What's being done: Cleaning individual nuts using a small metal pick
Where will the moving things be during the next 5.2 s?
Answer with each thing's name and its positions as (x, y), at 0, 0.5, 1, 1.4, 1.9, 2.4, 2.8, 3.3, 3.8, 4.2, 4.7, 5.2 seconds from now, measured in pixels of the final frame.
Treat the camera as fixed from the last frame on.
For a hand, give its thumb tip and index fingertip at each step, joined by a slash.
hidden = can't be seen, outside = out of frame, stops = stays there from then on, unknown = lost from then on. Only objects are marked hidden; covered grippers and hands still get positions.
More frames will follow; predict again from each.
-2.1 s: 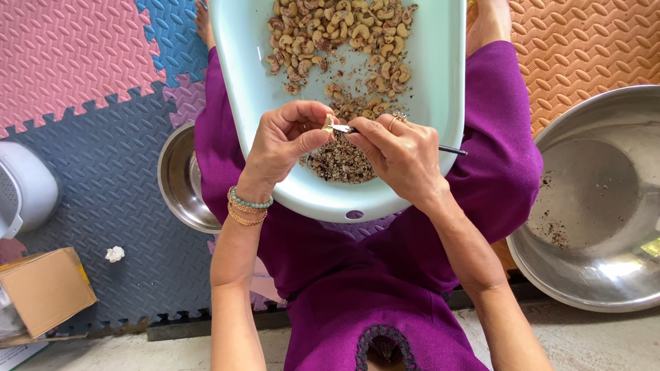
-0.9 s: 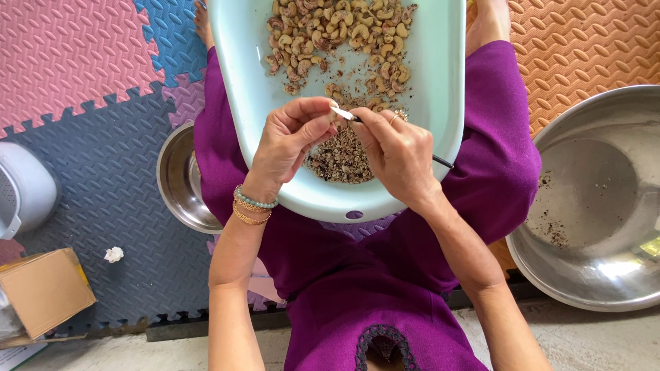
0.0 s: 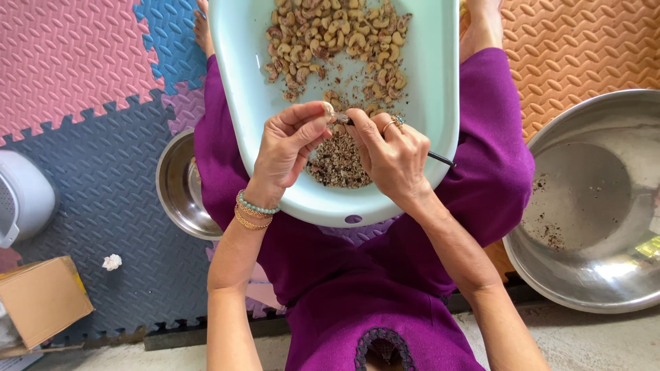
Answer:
cashew nut: (328, 109) (330, 109) (333, 116) (334, 115) (333, 115) (335, 116) (334, 115) (344, 122) (335, 125) (331, 119) (327, 114) (334, 120)
left hand: (320, 121)/(320, 106) (319, 118)/(322, 104) (333, 124)/(332, 112) (331, 121)/(331, 111) (330, 122)/(329, 111) (337, 127)/(333, 114) (336, 127)/(330, 117) (337, 133)/(339, 123) (332, 128)/(334, 115) (327, 120)/(328, 109) (322, 116)/(321, 107) (334, 124)/(328, 112)

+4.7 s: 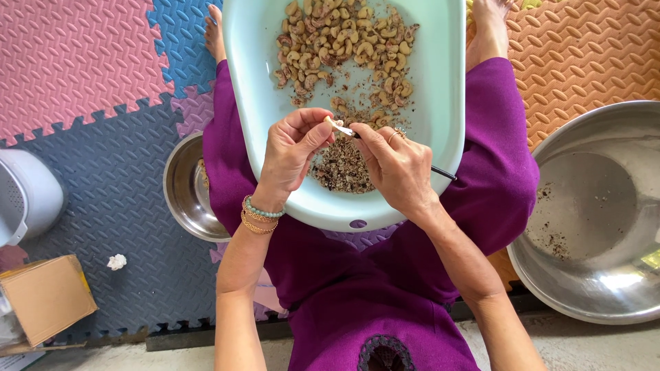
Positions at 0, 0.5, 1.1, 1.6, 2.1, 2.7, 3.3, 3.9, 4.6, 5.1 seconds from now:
small black-handled metal pick: (354, 134) (352, 125) (359, 133) (361, 125) (366, 127) (380, 121) (400, 113) (403, 113) (395, 117) (382, 120)
cashew nut: hidden hidden hidden hidden hidden hidden hidden (373, 100) (373, 129) (360, 113)
left hand: (328, 124)/(328, 115) (340, 132)/(334, 120) (337, 127)/(328, 118) (343, 133)/(333, 124) (340, 130)/(331, 119) (207, 186)/(186, 171) (362, 93)/(374, 90) (371, 108)/(377, 88) (362, 131)/(362, 121) (353, 122)/(353, 102)
right hand: (362, 137)/(354, 127) (360, 129)/(350, 120) (364, 137)/(357, 125) (367, 128)/(359, 118) (369, 131)/(361, 122) (382, 127)/(381, 115) (400, 121)/(399, 104) (399, 121)/(403, 104) (383, 124)/(383, 117) (390, 125)/(381, 118)

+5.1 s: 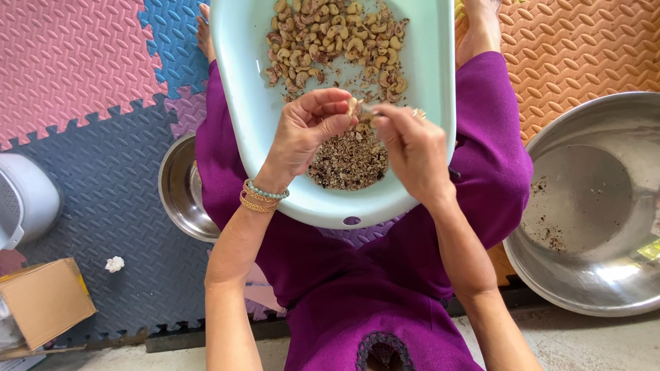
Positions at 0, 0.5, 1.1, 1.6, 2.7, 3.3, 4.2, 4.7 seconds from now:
small black-handled metal pick: (375, 112) (367, 122) (365, 122) (359, 115) (358, 116) (367, 107) (366, 119) (362, 124)
cashew nut: (353, 106) (344, 100) (343, 101) (339, 99) (338, 100) (345, 108) (351, 114) (340, 110)
left hand: (346, 115)/(345, 95) (347, 113)/(338, 91) (346, 115)/(337, 95) (339, 111)/(333, 94) (333, 110)/(332, 95) (343, 116)/(339, 103) (343, 120)/(344, 103) (331, 113)/(335, 102)
right hand: (383, 117)/(374, 111) (368, 125)/(361, 118) (368, 124)/(362, 117) (362, 117)/(358, 108) (360, 119)/(356, 111) (369, 113)/(367, 104) (358, 122)/(355, 112) (367, 127)/(361, 118)

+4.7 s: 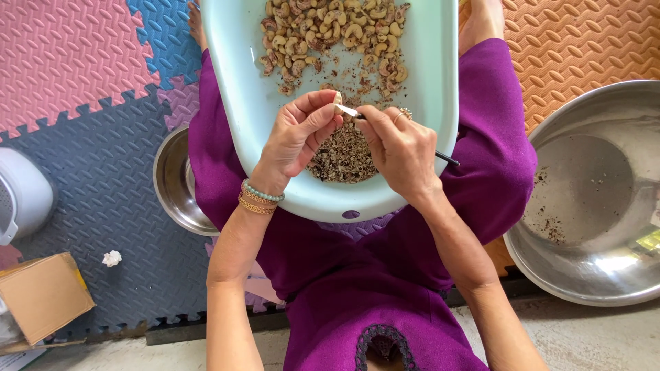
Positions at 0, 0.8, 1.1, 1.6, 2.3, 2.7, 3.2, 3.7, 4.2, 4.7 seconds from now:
small black-handled metal pick: (360, 116) (361, 103) (371, 107) (363, 112) (361, 111) (370, 113) (374, 112) (398, 122) (356, 96) (368, 94)
cashew nut: (337, 102) (350, 117) (353, 116) (343, 106) (350, 107) (352, 114) (166, 146) hidden hidden hidden
cashew nut: hidden hidden hidden hidden hidden hidden hidden hidden (337, 113) (335, 100)
left hand: (328, 106)/(332, 94) (341, 120)/(347, 107) (342, 117)/(350, 106) (336, 112)/(340, 98) (342, 119)/(344, 108) (347, 118)/(350, 111) (163, 151)/(152, 142) (201, 154)/(186, 137) (327, 122)/(330, 103) (329, 102)/(323, 87)
right hand: (364, 120)/(359, 111) (366, 107)/(357, 99) (362, 111)/(361, 100) (365, 115)/(360, 107) (366, 114)/(361, 107) (360, 116)/(358, 108) (371, 119)/(373, 104) (356, 110)/(351, 104) (340, 110)/(338, 104) (341, 108)/(345, 101)

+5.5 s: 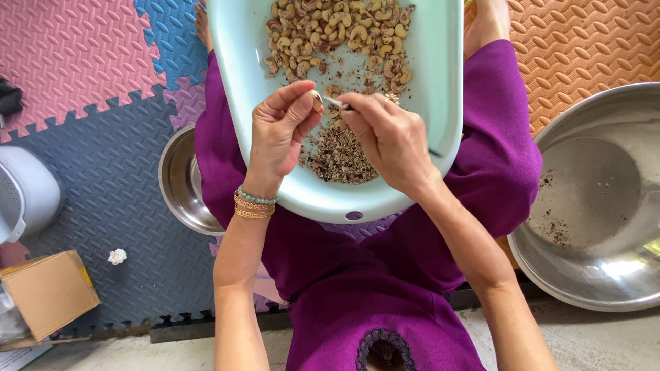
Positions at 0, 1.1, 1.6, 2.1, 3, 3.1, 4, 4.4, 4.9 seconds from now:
small black-handled metal pick: (348, 107) (341, 114) (344, 107) (376, 91) (421, 79) (421, 80) (385, 96) (391, 97) (375, 115)
cashew nut: (317, 102) (319, 105) (324, 103) (204, 103) hidden hidden hidden hidden hidden
cashew nut: hidden hidden hidden hidden hidden hidden (364, 97) (364, 105) (350, 101)
left hand: (306, 97)/(307, 87) (309, 98)/(311, 94) (313, 96)/(314, 93) (200, 98)/(181, 95) (310, 59)/(315, 53) (349, 39)/(358, 34) (364, 108)/(367, 95) (366, 121)/(366, 96) (347, 119)/(349, 93)
right hand: (351, 112)/(338, 97) (347, 117)/(343, 109) (347, 108)/(342, 101) (381, 96)/(372, 90) (414, 85)/(411, 75) (413, 87)/(410, 77) (373, 100)/(374, 87) (377, 97)/(375, 92) (377, 116)/(372, 114)

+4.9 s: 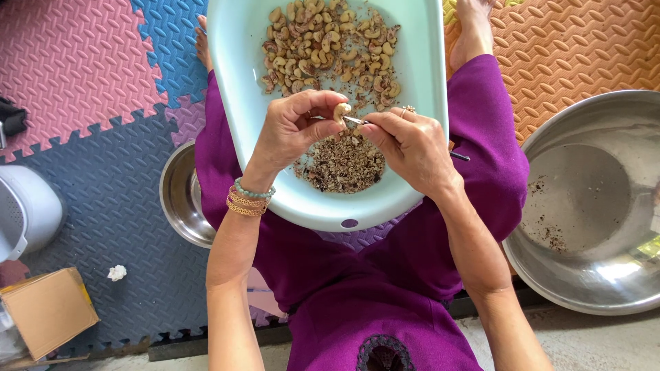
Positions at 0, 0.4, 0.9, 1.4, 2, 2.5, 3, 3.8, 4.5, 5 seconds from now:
small black-handled metal pick: (365, 124) (362, 127) (359, 129) (355, 131) (357, 130) (360, 130) (351, 133) (352, 128) (356, 118) (352, 131)
cashew nut: (341, 111) (343, 115) (342, 116) (337, 121) (337, 119) (337, 124) (338, 129) (333, 116) (336, 131) (332, 121)
left hand: (340, 128)/(341, 104) (344, 133)/(342, 107) (349, 134)/(343, 110) (345, 137)/(337, 116) (343, 136)/(336, 114) (338, 137)/(337, 114) (340, 140)/(338, 121) (336, 136)/(329, 110) (338, 145)/(334, 124) (338, 138)/(330, 113)
right hand: (367, 124)/(363, 122) (364, 128)/(359, 126) (365, 131)/(358, 127) (358, 132)/(359, 126) (358, 132)/(355, 130) (367, 130)/(360, 127) (358, 136)/(353, 148) (356, 130)/(351, 120) (364, 117)/(358, 107) (356, 131)/(351, 127)

